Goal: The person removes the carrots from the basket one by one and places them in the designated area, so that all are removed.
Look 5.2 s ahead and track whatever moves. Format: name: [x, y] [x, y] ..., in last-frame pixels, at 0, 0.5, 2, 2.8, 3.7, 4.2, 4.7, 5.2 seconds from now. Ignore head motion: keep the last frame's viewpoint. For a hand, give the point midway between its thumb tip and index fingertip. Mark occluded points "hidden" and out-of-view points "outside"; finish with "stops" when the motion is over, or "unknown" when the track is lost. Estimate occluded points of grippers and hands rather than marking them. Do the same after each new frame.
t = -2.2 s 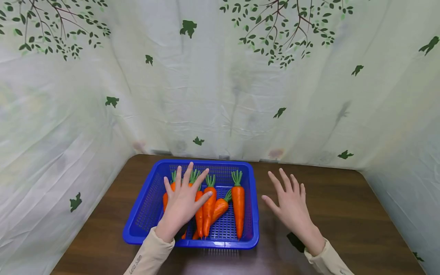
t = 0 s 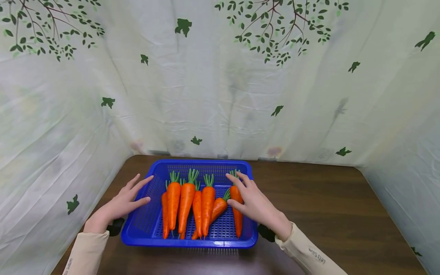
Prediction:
orange carrot with green top: [237, 206] [237, 206] [232, 205] [231, 206] [230, 197] [237, 198] [246, 196] [253, 199]
right hand: [220, 187] [219, 189] [216, 192] [214, 194] [218, 184] [226, 182] [237, 179] [246, 182]

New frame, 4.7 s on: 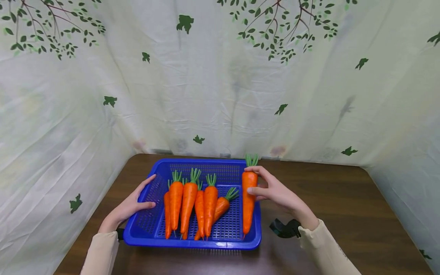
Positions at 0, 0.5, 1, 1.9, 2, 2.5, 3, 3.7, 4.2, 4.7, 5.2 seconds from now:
orange carrot with green top: [249, 196] [255, 199] [264, 200] [284, 201] [284, 201] [287, 200] [287, 197] [281, 193] [279, 192] [278, 190] [276, 187]
right hand: [240, 179] [249, 182] [258, 184] [277, 185] [278, 185] [279, 185] [279, 184] [274, 182] [271, 181] [270, 179] [268, 177]

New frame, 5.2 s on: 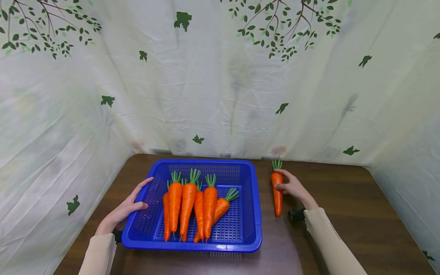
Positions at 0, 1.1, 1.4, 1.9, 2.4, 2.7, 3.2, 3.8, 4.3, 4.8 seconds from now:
right hand: [268, 178] [267, 177] [268, 177] [272, 172] [267, 167] [261, 165] [246, 167] [230, 170] [220, 173] [211, 181]

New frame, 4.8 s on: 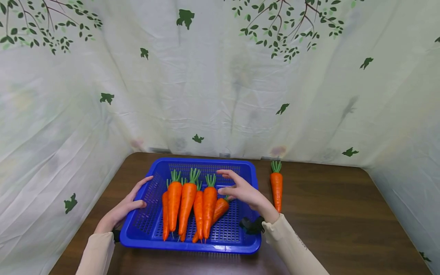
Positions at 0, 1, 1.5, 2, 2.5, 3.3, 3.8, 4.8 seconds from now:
orange carrot with green top: [209, 206] [209, 206] [209, 206] [208, 207] [207, 204] [213, 197] [220, 199] [236, 198]
right hand: [211, 181] [200, 191] [198, 194] [198, 197] [198, 193] [204, 184] [211, 183] [228, 181]

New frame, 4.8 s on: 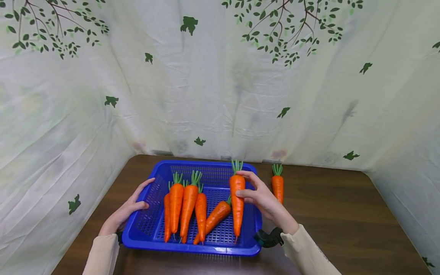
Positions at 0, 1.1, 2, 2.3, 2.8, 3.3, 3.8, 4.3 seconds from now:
orange carrot with green top: [237, 199] [244, 200] [258, 200] [263, 199] [266, 200] [271, 200] [279, 199] [286, 197]
right hand: [230, 182] [238, 182] [251, 182] [257, 181] [260, 183] [266, 182] [273, 182] [280, 181]

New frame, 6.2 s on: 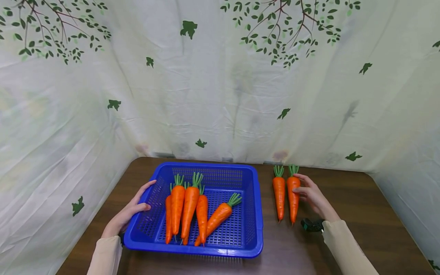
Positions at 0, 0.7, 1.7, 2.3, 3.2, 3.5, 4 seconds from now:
right hand: [287, 181] [285, 181] [283, 183] [284, 183] [288, 177] [287, 173] [269, 170]

